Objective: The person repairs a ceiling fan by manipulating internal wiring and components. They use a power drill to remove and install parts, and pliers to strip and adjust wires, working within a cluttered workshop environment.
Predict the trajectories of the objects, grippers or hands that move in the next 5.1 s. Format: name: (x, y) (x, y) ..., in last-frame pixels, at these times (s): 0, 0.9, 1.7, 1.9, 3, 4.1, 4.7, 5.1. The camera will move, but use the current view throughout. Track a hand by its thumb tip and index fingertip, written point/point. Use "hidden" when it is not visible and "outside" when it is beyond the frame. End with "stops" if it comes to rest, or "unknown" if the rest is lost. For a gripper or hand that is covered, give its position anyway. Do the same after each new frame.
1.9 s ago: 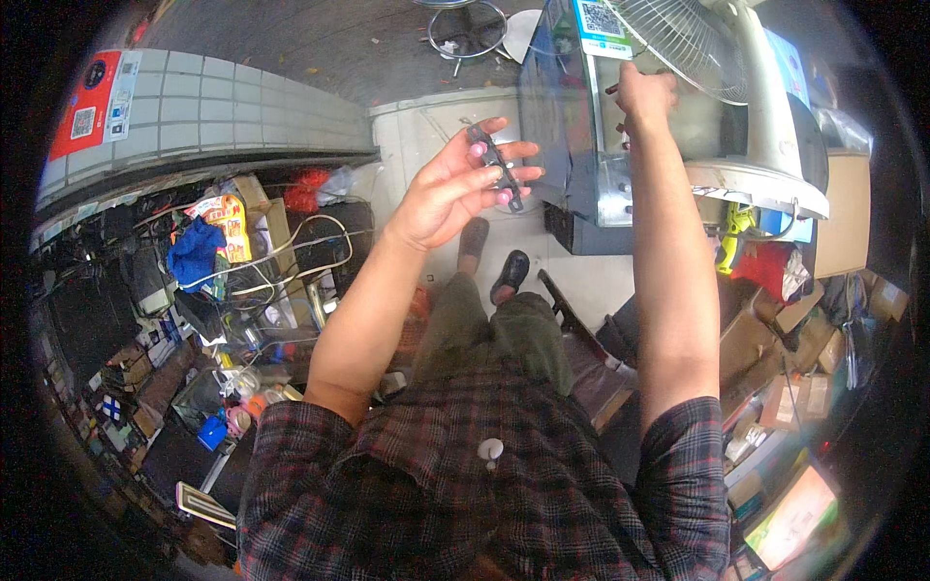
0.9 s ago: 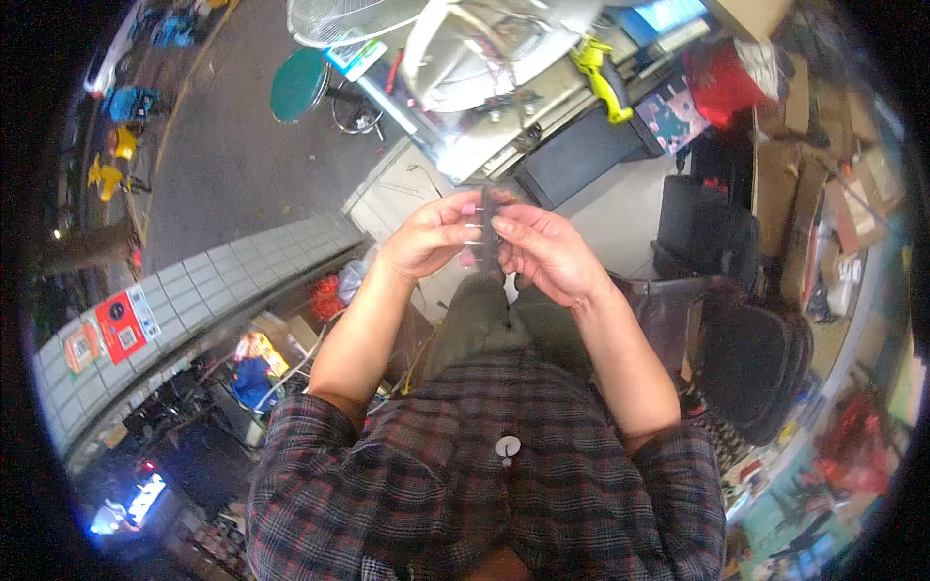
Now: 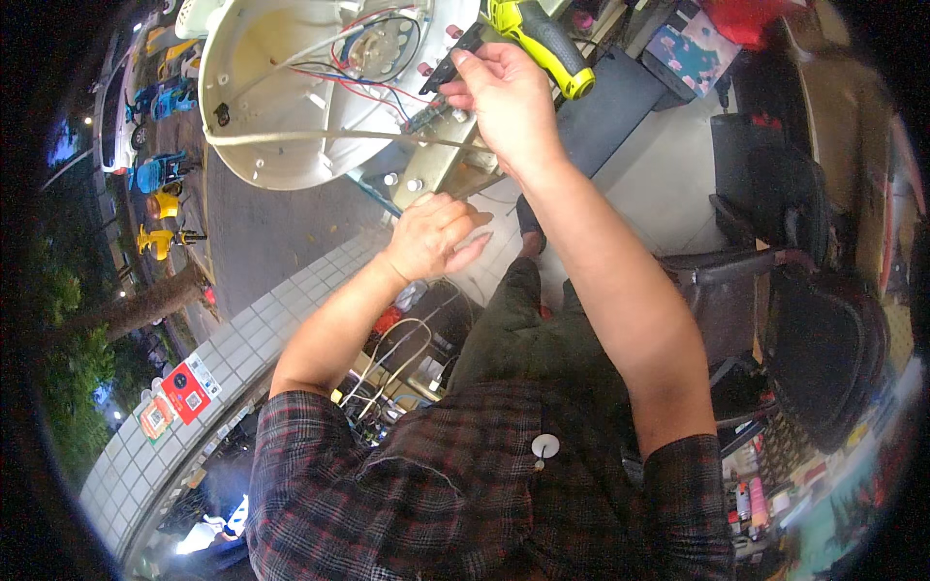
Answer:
black switch bank with pink buttons: (452, 60) (412, 57) (408, 54) (406, 54) (405, 62) (417, 335) (498, 450) (530, 454)
left hand: (479, 236)/(485, 220) (480, 240)/(485, 222) (481, 242)/(483, 225) (479, 242)/(478, 228) (483, 238)/(487, 221) (408, 370)/(406, 334) (496, 454)/(492, 447) (532, 458)/(528, 453)
right hand: (454, 54)/(459, 56) (412, 50)/(420, 55) (406, 47)/(416, 52) (407, 46)/(418, 52) (414, 41)/(412, 55) (434, 344)/(427, 323) (469, 429)/(465, 423) (477, 454)/(477, 447)

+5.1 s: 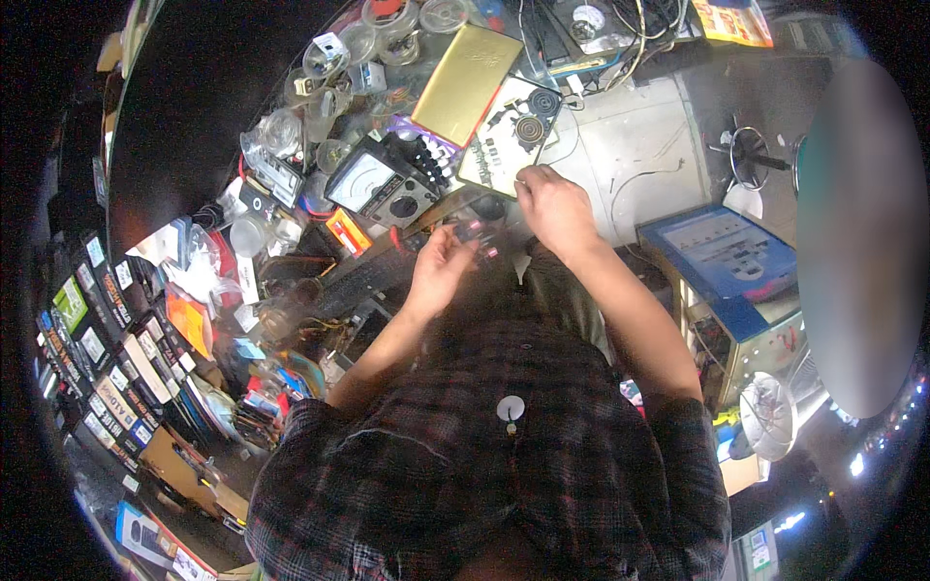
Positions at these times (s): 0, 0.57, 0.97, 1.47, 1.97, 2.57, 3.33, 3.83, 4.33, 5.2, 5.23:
black switch bank with pink buttons: (475, 240) (465, 240) (462, 239) (463, 242) (465, 237) (639, 211) (786, 300) (793, 296) hidden hidden hidden
black switch bank with white buttons: (429, 157) (429, 157) (429, 157) (429, 157) (441, 162) (657, 317) (705, 399) (730, 402) (738, 391) (692, 384) (689, 386)
left hand: (472, 246)/(468, 228) (468, 251)/(458, 254) (468, 260)/(456, 263) (466, 264)/(453, 266) (461, 248)/(457, 247) (635, 222)/(645, 205) (791, 309)/(789, 297) (801, 300)/(799, 288) (758, 385)/(740, 375) (706, 380)/(697, 370) (704, 380)/(696, 370)
right hand: (522, 183)/(528, 182) (506, 193)/(516, 191) (469, 187)/(478, 184) (461, 170)/(463, 167) (460, 176)/(471, 165) (659, 331)/(659, 319) (695, 413)/(698, 408) (721, 414)/(723, 408) (730, 402)/(731, 392) (701, 390)/(702, 376) (698, 391)/(699, 377)

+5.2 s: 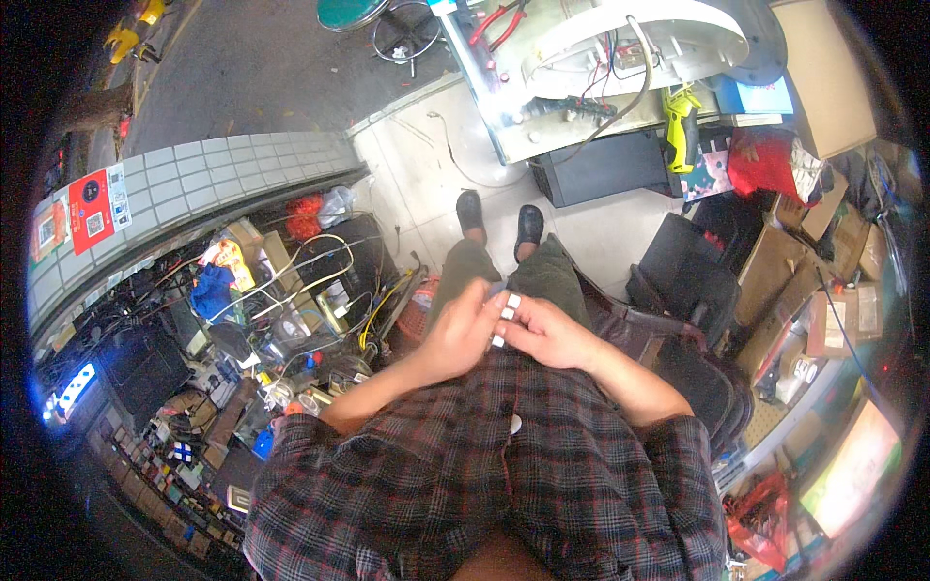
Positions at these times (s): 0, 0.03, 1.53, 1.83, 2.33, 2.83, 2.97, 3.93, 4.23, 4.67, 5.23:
black switch bank with white buttons: (503, 320) (503, 325) (351, 179) (344, 166) (345, 148) (364, 141) (371, 146) (439, 166) (443, 169) (447, 173) (435, 162)
red-handled pliers: (501, 20) (501, 20) (522, 10) (547, 11) (509, 42) (421, 193) (420, 188) (489, 212) (496, 213) (509, 210) (500, 209)
left hand: (498, 299)/(487, 308) (497, 303)/(487, 310) (348, 186)/(339, 175) (350, 178)/(324, 165) (346, 156)/(342, 141) (362, 149)/(358, 127) (376, 151)/(363, 128) (453, 182)/(435, 150) (455, 184)/(442, 149) (450, 185)/(447, 162) (435, 167)/(441, 160)
right hand: (493, 328)/(481, 319) (493, 332)/(481, 323) (493, 27)/(533, 10) (517, 28)/(567, 19) (486, 56)/(500, 59) (425, 207)/(435, 191) (433, 212)/(443, 195) (490, 231)/(501, 221) (495, 231)/(503, 219) (508, 227)/(522, 223) (498, 224)/(507, 227)

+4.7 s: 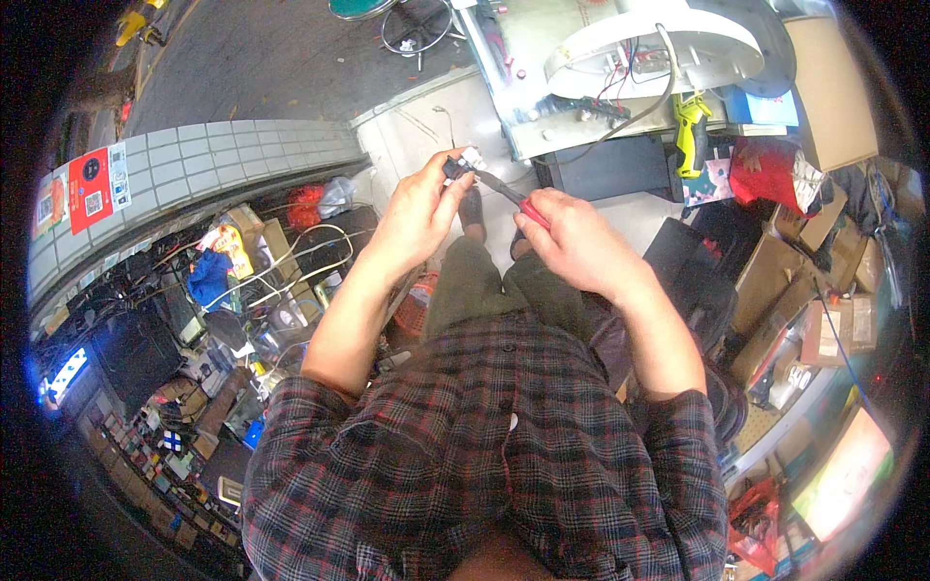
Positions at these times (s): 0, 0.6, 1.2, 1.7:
red-handled pliers: (525, 205) (516, 203) (509, 202) (506, 202)
left hand: (465, 177)/(463, 154) (451, 158)/(456, 152) (461, 164)/(463, 153) (459, 167)/(459, 161)
right hand: (522, 222)/(535, 219) (511, 218)/(519, 222) (502, 216)/(507, 220) (500, 220)/(502, 223)

